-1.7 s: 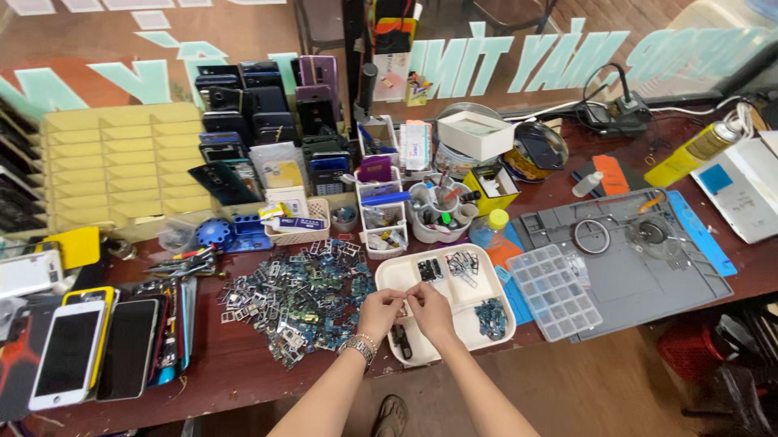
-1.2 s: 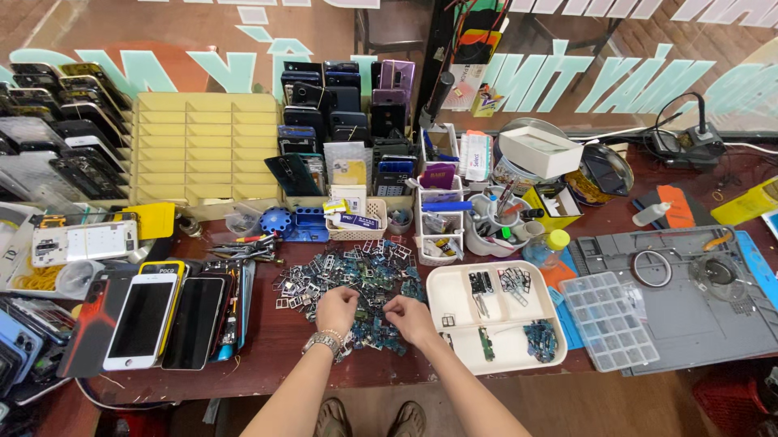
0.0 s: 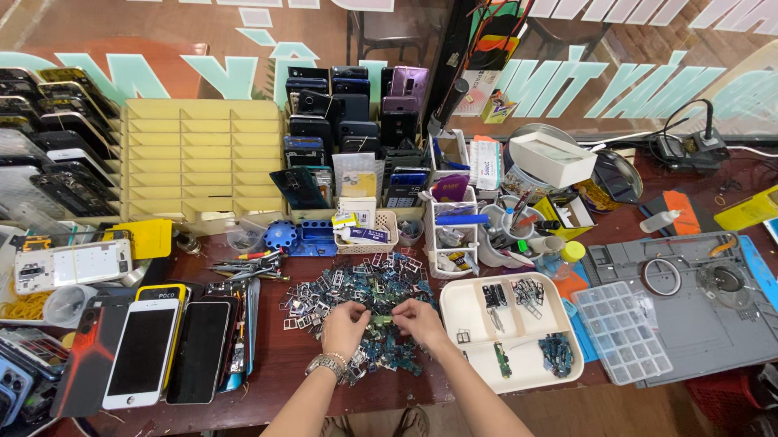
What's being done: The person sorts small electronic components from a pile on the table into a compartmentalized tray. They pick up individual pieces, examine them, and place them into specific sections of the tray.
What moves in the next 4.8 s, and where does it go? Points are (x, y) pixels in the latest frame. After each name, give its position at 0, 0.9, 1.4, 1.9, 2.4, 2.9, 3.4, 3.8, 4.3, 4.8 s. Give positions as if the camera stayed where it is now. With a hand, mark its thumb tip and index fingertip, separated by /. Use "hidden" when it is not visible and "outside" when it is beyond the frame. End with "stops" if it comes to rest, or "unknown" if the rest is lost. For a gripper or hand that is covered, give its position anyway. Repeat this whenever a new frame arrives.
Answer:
green circuit boards: (382, 320) (367, 305) (389, 301) (433, 327) (496, 348) (508, 358) stops
left hand: (368, 314)/(362, 311) (368, 301)/(369, 300) (386, 304)/(384, 298) (421, 317)/(418, 317) (478, 345)/(471, 341) (482, 352)/(476, 346) (464, 330)/(463, 327) (379, 301)/(382, 313) (367, 310)/(367, 306) (376, 309)/(367, 310)
right hand: (395, 318)/(395, 314) (400, 313)/(408, 297) (402, 308)/(401, 305) (443, 329)/(444, 330) (503, 358)/(504, 355) (519, 361)/(521, 361) (480, 330)/(480, 331) (418, 317)/(422, 324) (388, 318)/(398, 310) (397, 311)/(397, 306)

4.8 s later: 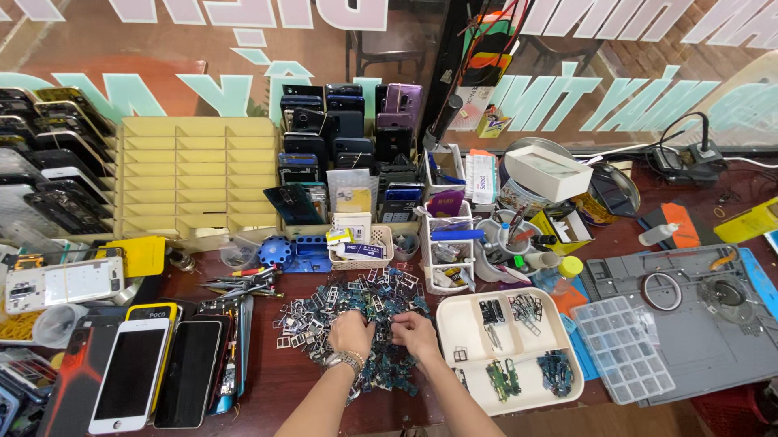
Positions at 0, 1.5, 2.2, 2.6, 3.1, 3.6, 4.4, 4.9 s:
dark metal SIM tray: (389, 320) (463, 311) (525, 321) hidden hidden hidden hidden hidden
left hand: (373, 324)/(364, 325) (461, 316)/(459, 311) (521, 325)/(517, 320) (497, 320)/(494, 320) (416, 313)/(415, 313) (360, 314)/(361, 311) (364, 315)/(363, 314) (351, 317)/(350, 317)
right hand: (394, 326)/(394, 320) (473, 315)/(472, 313) (533, 330)/(539, 323) (513, 306)/(517, 320) (433, 312)/(435, 316) (384, 318)/(385, 312) (383, 315)/(387, 314) (367, 351)/(375, 345)

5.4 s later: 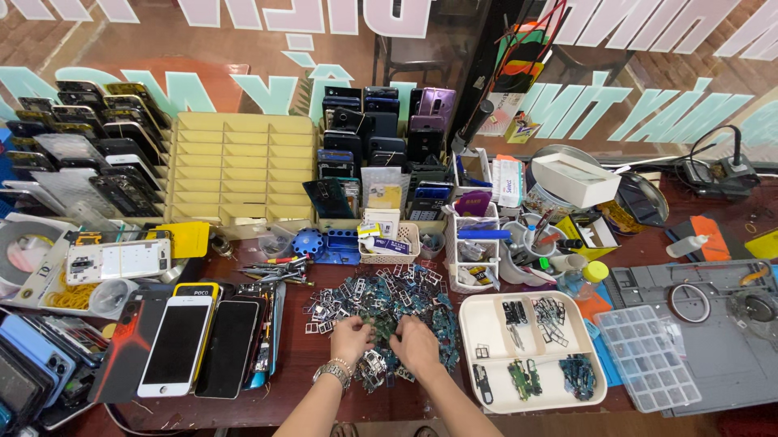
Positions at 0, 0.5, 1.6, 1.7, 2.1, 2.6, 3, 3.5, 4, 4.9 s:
green circuit boards: (378, 325) (374, 319) (449, 323) (462, 328) (507, 366) (513, 373) (525, 376) stops
left hand: (370, 325)/(374, 324) (372, 324)/(375, 326) (450, 330)/(449, 324) (461, 337)/(458, 328) (507, 375)/(503, 366) (512, 372)/(505, 360) (476, 338)/(472, 331) (394, 325)/(392, 321) (376, 329)/(376, 323) (386, 309)/(387, 315)
right hand: (392, 338)/(402, 331) (389, 336)/(395, 328) (465, 328)/(462, 323) (477, 334)/(474, 330) (522, 365)/(521, 357) (534, 361)/(537, 357) (487, 333)/(488, 330) (422, 332)/(423, 325) (392, 340)/(391, 316) (401, 310)/(400, 311)

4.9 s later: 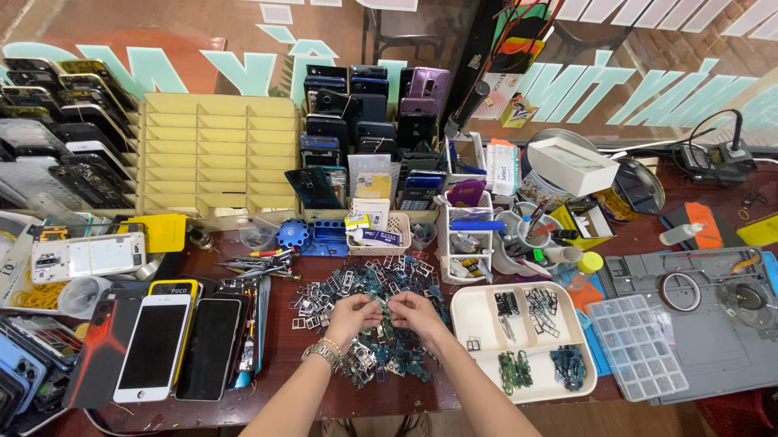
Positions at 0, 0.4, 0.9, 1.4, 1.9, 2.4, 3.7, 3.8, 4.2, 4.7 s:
green circuit board: (385, 314) (384, 307) (393, 311) (474, 344) (507, 356) hidden hidden hidden hidden hidden
left hand: (376, 302)/(376, 308) (371, 303)/(373, 304) (393, 312)/(391, 310) (469, 343)/(467, 340) (500, 361)/(490, 350) (445, 323)/(441, 321) (384, 281)/(384, 267) (387, 284)/(388, 271) (388, 272)/(388, 272) (395, 284)/(387, 277)
right hand: (391, 303)/(390, 304) (397, 299)/(395, 299) (399, 307)/(398, 306) (492, 339)/(490, 338) (519, 353)/(522, 343) (462, 324)/(462, 318) (401, 270)/(411, 255) (402, 273)/(410, 263) (413, 301)/(417, 300) (408, 282)/(411, 272)

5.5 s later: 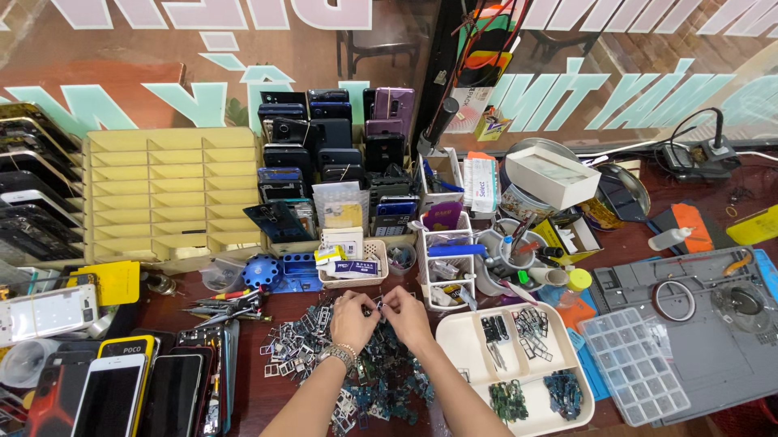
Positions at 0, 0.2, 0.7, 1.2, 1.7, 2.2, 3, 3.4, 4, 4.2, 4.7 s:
silver SIM tray: (377, 303) (379, 304) (400, 312) (465, 316) (512, 344) (533, 347) hidden hidden hidden hidden hidden
left hand: (376, 314)/(371, 311) (379, 313)/(374, 311) (398, 312)/(397, 310) (465, 322)/(460, 319) (509, 344)/(505, 343) (528, 348)/(523, 345) (483, 327)/(489, 328) (391, 332)/(392, 333) (346, 342)/(348, 339) (345, 338)/(349, 336) (367, 322)/(370, 320)
right hand: (384, 308)/(389, 302) (384, 306)/(384, 301) (405, 312)/(402, 301) (474, 325)/(472, 317) (520, 349)/(516, 346) (532, 354)/(530, 348) (502, 330)/(501, 325) (419, 339)/(417, 333) (368, 342)/(371, 327) (370, 335)/(374, 329) (385, 326)/(380, 326)

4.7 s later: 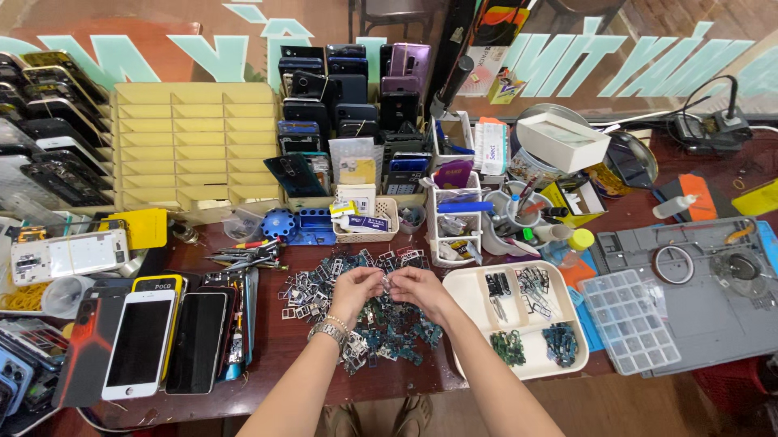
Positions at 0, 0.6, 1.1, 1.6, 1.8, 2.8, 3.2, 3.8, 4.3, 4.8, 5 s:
small metal SIM tray: (387, 283) (437, 289) (509, 302) (524, 297) hidden hidden hidden hidden hidden hidden hidden
left hand: (379, 274)/(382, 272) (434, 288)/(434, 286) (506, 301)/(505, 294) (522, 301)/(523, 301) (501, 288)/(503, 290) (378, 293)/(381, 290) (372, 293)/(375, 290) (375, 295)/(376, 295) (373, 297)/(371, 291) (379, 292)/(377, 280) (391, 285)/(391, 275)
right hand: (396, 277)/(391, 278) (440, 294)/(443, 290) (516, 302)/(515, 301) (530, 299)/(533, 289) (509, 287)/(508, 280) (406, 307)/(412, 301) (396, 306)/(403, 303) (394, 288)/(404, 279) (395, 290)/(399, 283) (393, 286)/(396, 284) (402, 285)/(404, 284)

